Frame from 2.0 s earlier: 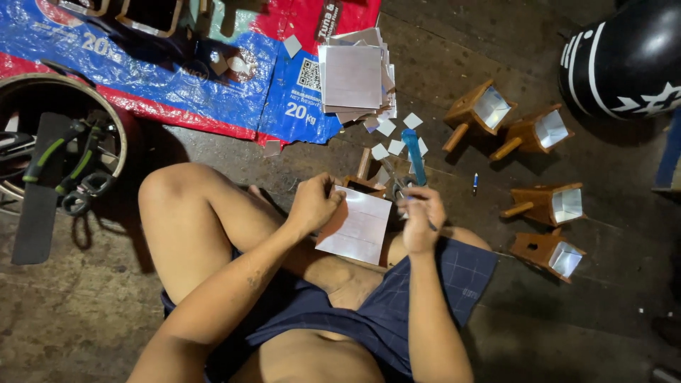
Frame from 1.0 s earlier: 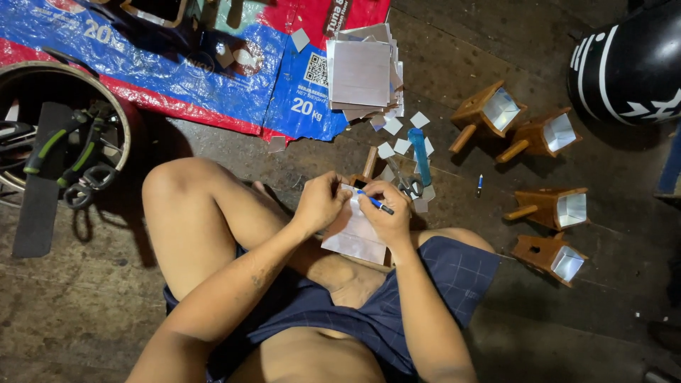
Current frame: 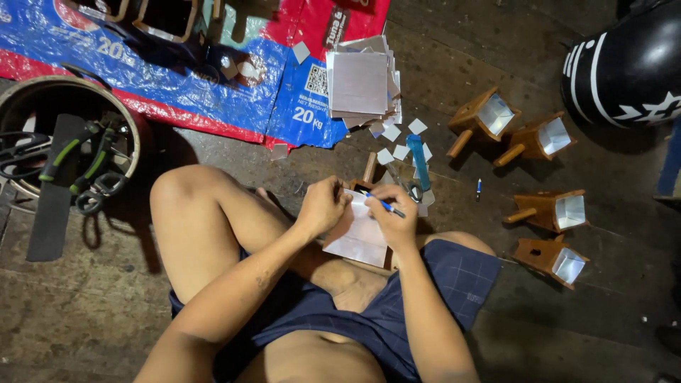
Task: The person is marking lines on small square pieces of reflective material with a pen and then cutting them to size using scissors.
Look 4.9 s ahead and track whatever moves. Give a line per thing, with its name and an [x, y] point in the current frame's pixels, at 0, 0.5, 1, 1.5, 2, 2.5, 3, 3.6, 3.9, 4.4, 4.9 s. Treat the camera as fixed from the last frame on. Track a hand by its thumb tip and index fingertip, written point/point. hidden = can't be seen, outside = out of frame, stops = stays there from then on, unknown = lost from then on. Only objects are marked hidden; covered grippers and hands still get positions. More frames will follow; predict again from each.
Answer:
square reflective sheet: [358, 229] [358, 228] [359, 227] [358, 227] [359, 226] [358, 226] [359, 225] [386, 225] [383, 233] [374, 220] [370, 238]
blue pen: [386, 205] [405, 218] [406, 217] [406, 215] [407, 214] [407, 214] [426, 229] [437, 275] [439, 274] [430, 243] [423, 237]
wooden box holder with peg: [364, 186] [364, 186] [364, 186] [364, 186] [364, 186] [364, 186] [364, 186] [364, 186] [351, 195] [345, 194] [376, 196]
left hand: [347, 198]/[345, 193] [347, 199]/[345, 193] [348, 198]/[346, 192] [347, 197]/[345, 193] [348, 197]/[345, 191] [347, 197]/[346, 191] [345, 197]/[344, 191] [348, 180]/[351, 173] [348, 199]/[346, 187] [357, 208]/[344, 197] [347, 197]/[348, 188]
right hand: [368, 199]/[376, 197] [390, 210]/[398, 213] [389, 208]/[397, 212] [390, 208]/[396, 210] [390, 207]/[396, 209] [390, 207]/[396, 209] [415, 215]/[415, 208] [412, 249]/[421, 243] [417, 246]/[418, 241] [413, 219]/[411, 222] [398, 215]/[398, 224]

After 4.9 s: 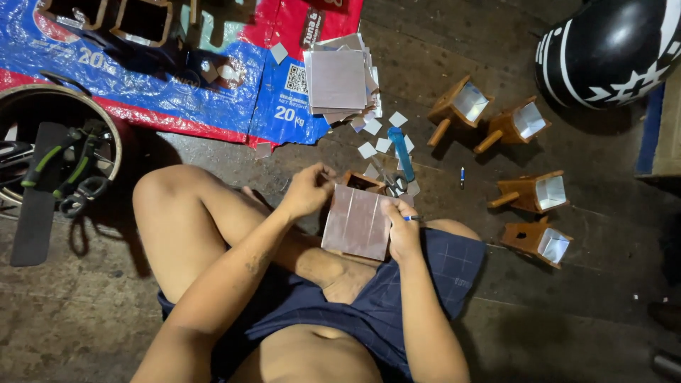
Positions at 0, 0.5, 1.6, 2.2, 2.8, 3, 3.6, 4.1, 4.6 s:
blue pen: [408, 218] [404, 215] [406, 213] [406, 212] [405, 212] [405, 212] [386, 208] [368, 198] [369, 198]
left hand: [334, 186]/[334, 178] [340, 196]/[339, 175] stops
right hand: [383, 199]/[383, 207] [376, 201]/[382, 192] [378, 200]/[381, 194] [378, 200]/[381, 195] [378, 200]/[381, 195] [378, 200]/[380, 195] [371, 192]/[378, 198] [352, 191]/[360, 194] [351, 190]/[358, 193]

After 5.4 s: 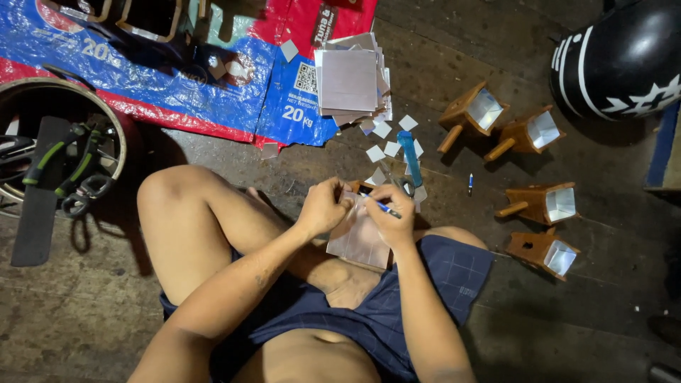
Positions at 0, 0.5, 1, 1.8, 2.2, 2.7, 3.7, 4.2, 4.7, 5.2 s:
square reflective sheet: [360, 231] [361, 228] [363, 227] [364, 226] [366, 226] [365, 224] [363, 212] [369, 170] [359, 156] [362, 162]
blue pen: [383, 206] [408, 221] [409, 218] [412, 215] [414, 214] [444, 214] hidden hidden hidden hidden
black-handled scissors: [400, 185] [400, 185] [400, 185] [400, 185] [400, 185] [400, 185] [400, 185] [407, 188] [419, 185] [383, 253]
left hand: [348, 202]/[348, 195] [350, 202]/[348, 193] [351, 200]/[349, 192] [353, 199]/[351, 190] [352, 199]/[352, 190] [350, 197]/[350, 187] [345, 187]/[340, 176] [339, 184]/[331, 173] [334, 191]/[322, 153] [342, 197]/[331, 152]
right hand: [365, 200]/[371, 202] [392, 212]/[399, 214] [392, 209]/[398, 212] [395, 206]/[400, 208] [397, 206]/[401, 208] [428, 199]/[437, 202] [402, 211]/[406, 199] [406, 204]/[407, 184] [414, 207]/[425, 186] [367, 267]/[379, 240]

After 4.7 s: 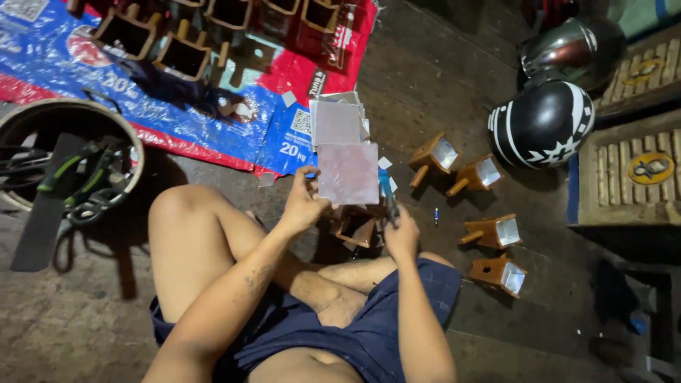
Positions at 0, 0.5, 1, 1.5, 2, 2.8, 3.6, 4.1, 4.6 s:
square reflective sheet: [348, 173] [350, 177] [371, 180] [376, 188] [373, 182] [375, 181] [378, 181] [379, 180] [374, 175]
black-handled scissors: [392, 206] [368, 258] [356, 257] [365, 246] [361, 242] [363, 241] [366, 239] [368, 238] [364, 234]
left hand: [326, 202]/[316, 171] [333, 206]/[324, 169] [350, 214]/[340, 169] [353, 222]/[346, 172] [354, 218]/[346, 168] [355, 216]/[346, 167] [357, 216]/[350, 170] [358, 216]/[351, 169] [357, 212]/[347, 163]
right hand: [388, 225]/[397, 207] [354, 270]/[364, 245] [343, 274]/[347, 242] [359, 259]/[364, 233] [355, 259]/[348, 237] [355, 258]/[348, 233] [359, 250]/[351, 229] [354, 244]/[345, 225] [352, 240]/[348, 235]

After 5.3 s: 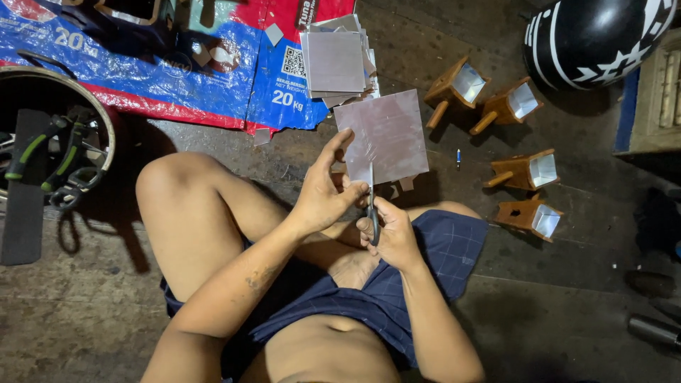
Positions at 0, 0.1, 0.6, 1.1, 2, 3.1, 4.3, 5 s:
square reflective sheet: [381, 138] [381, 139] [375, 152] [362, 144] [366, 141] stops
left hand: [363, 186]/[348, 127] [366, 188]/[350, 127] [350, 170]/[361, 143] [358, 180]/[352, 154] [358, 184]/[350, 149] [368, 187]/[363, 152] stops
right hand: [354, 219]/[356, 207] [353, 221]/[357, 209] [345, 237]/[354, 218] [351, 227]/[356, 217] [359, 229]/[355, 213] [354, 227]/[359, 217] [352, 221]/[359, 221] [347, 217]/[354, 211]

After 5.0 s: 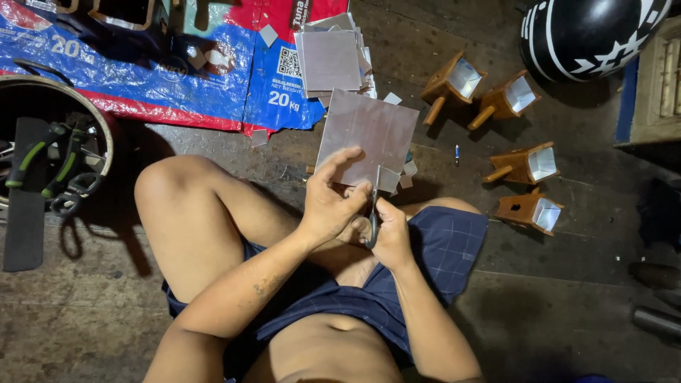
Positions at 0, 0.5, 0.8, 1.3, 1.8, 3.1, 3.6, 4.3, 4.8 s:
square reflective sheet: [367, 140] [368, 139] [386, 147] [385, 158] [370, 136] [381, 147] stops
black-handled scissors: [375, 213] [379, 207] [439, 189] [443, 178] [370, 217] stops
left hand: [368, 188]/[359, 152] [363, 187]/[352, 152] [374, 196]/[349, 148] [349, 189]/[344, 143] [350, 185]/[338, 141] [357, 192]/[346, 137] stops
right hand: [346, 218]/[354, 211] [357, 230]/[368, 217] [393, 182]/[426, 161] [409, 179]/[428, 166] [350, 230]/[355, 216] [353, 231]/[348, 209] [355, 231]/[349, 215] [340, 227]/[350, 222] [341, 224]/[354, 226]

